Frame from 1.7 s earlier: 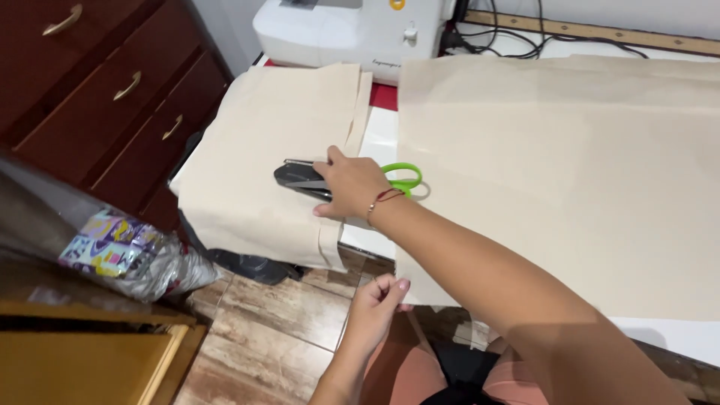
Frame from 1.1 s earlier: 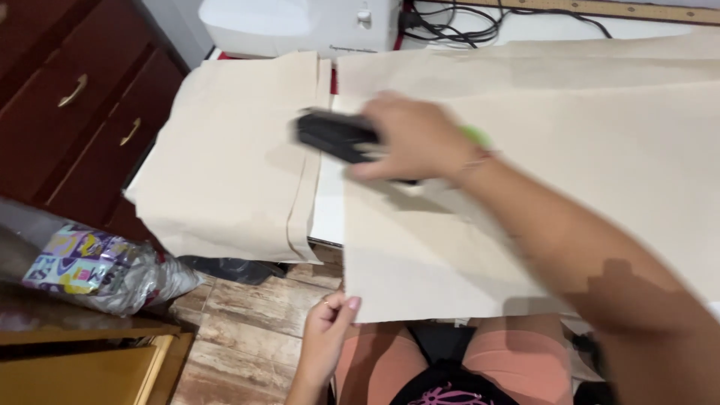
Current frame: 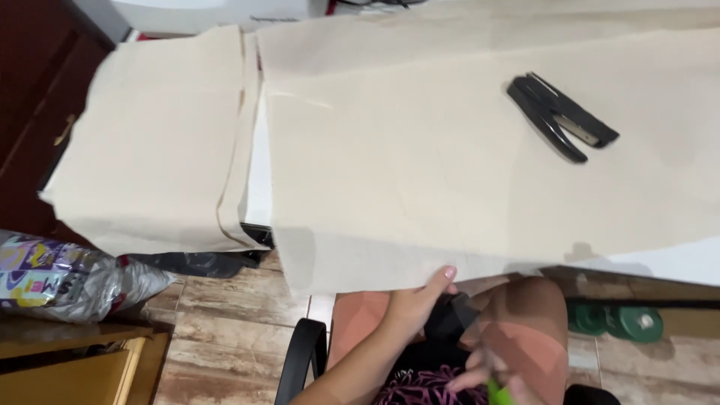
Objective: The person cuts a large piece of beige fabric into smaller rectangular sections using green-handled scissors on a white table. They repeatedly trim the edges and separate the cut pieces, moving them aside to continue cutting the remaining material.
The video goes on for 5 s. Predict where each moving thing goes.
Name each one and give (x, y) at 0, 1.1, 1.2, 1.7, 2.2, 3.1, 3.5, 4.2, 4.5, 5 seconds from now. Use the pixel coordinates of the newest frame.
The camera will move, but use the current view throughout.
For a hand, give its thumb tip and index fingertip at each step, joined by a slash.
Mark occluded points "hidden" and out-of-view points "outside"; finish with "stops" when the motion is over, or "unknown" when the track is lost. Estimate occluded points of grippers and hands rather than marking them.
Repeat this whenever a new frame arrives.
green-handled scissors: (491, 377) (497, 325) (493, 320) (486, 322) (485, 327) (483, 299) (480, 293) (478, 270) (478, 270) (491, 278)
large beige fabric sheet: (478, 146) (490, 163) (487, 163) (484, 164) (482, 165) (481, 160) (480, 158) (486, 153) (486, 153) (487, 144)
left hand: (450, 270)/(454, 288) (464, 272)/(471, 285) (464, 273)/(471, 283) (463, 276)/(473, 286) (463, 277)/(474, 287) (459, 273)/(465, 298) (457, 272)/(454, 304) (456, 273)/(465, 296) (468, 323)/(465, 332) (411, 254)/(446, 229)
right hand: (510, 381)/(480, 377) (500, 357)/(478, 318) (496, 352)/(475, 315) (484, 354)/(472, 318) (482, 361)/(471, 325) (478, 329)/(467, 301) (475, 324)/(467, 294) (469, 293)/(458, 282) (473, 297)/(460, 276) (503, 302)/(471, 286)

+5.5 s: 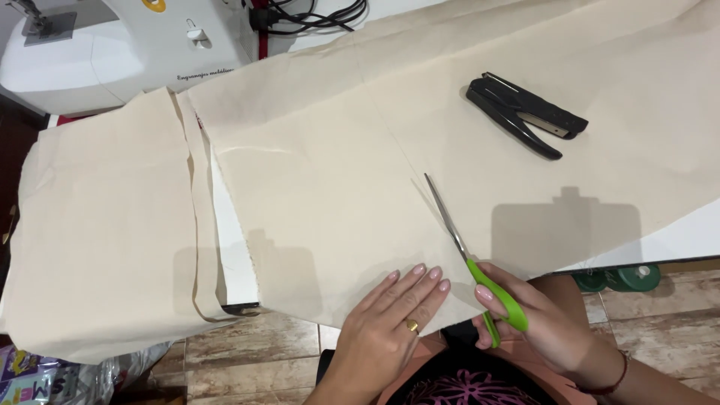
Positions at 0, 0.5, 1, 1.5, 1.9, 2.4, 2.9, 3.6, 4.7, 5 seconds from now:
green-handled scissors: (469, 262) (467, 266) (452, 233) (447, 231) (439, 210) (435, 204) (422, 176) (419, 182) (411, 160) (407, 154)
left hand: (417, 309)/(448, 285) (444, 329)/(447, 289) (443, 333)/(444, 291) (443, 337)/(445, 297) (445, 344)/(446, 296) (437, 333)/(447, 301) (437, 345)/(450, 304) (435, 298)/(425, 228) (367, 196)/(338, 143) unknown
right hand: (475, 290)/(453, 261) (469, 295)/(451, 272) (452, 257)/(433, 247) (443, 256)/(426, 252) (440, 229)/(430, 219) (431, 224)/(421, 234) (420, 191)/(419, 205) (418, 203)/(426, 220) (411, 177)/(408, 182) (409, 168)/(405, 182)

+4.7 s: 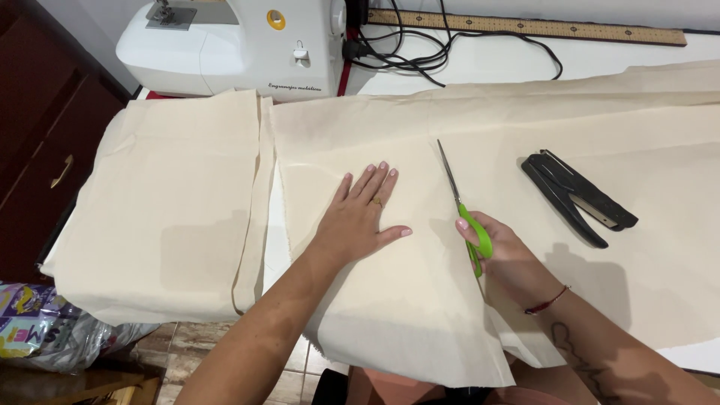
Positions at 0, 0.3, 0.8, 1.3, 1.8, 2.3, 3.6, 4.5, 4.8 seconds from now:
green-handled scissors: (460, 206) (457, 199) (450, 185) (453, 188) (458, 182) (460, 165) (450, 144) (444, 123) (447, 118)
large beige fabric sheet: (501, 214) (500, 213) (500, 212) (509, 208) (516, 184) (518, 181) (521, 168) (526, 156) (604, 146)
right hand: (459, 222)/(450, 225) (457, 213)/(447, 224) (447, 194)/(442, 204) (449, 202)/(444, 201) (452, 199)/(456, 215) (462, 181)/(452, 179) (448, 159)/(445, 157) (445, 136)/(437, 138) (442, 132)/(439, 127)

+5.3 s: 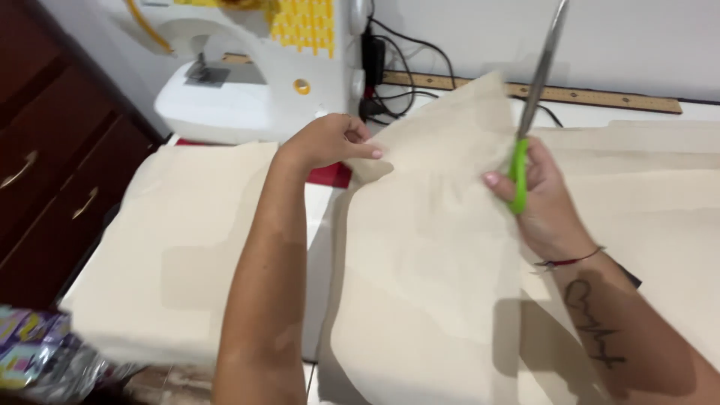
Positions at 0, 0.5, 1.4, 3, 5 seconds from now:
green-handled scissors: (524, 135) (543, 171) (390, 173) hidden outside
large beige fabric sheet: (636, 231) (636, 231) (636, 231) (636, 231) (555, 274)
cut beige fabric rectangle: (428, 247) (441, 340) (201, 271) (196, 253) (196, 253)
left hand: (380, 159)/(366, 144) (285, 346)/(327, 283) (141, 251)/(92, 214) (113, 383)/(106, 379) unknown
right hand: (490, 180)/(509, 149) (470, 161)/(488, 103) (385, 212)/(396, 169) unknown

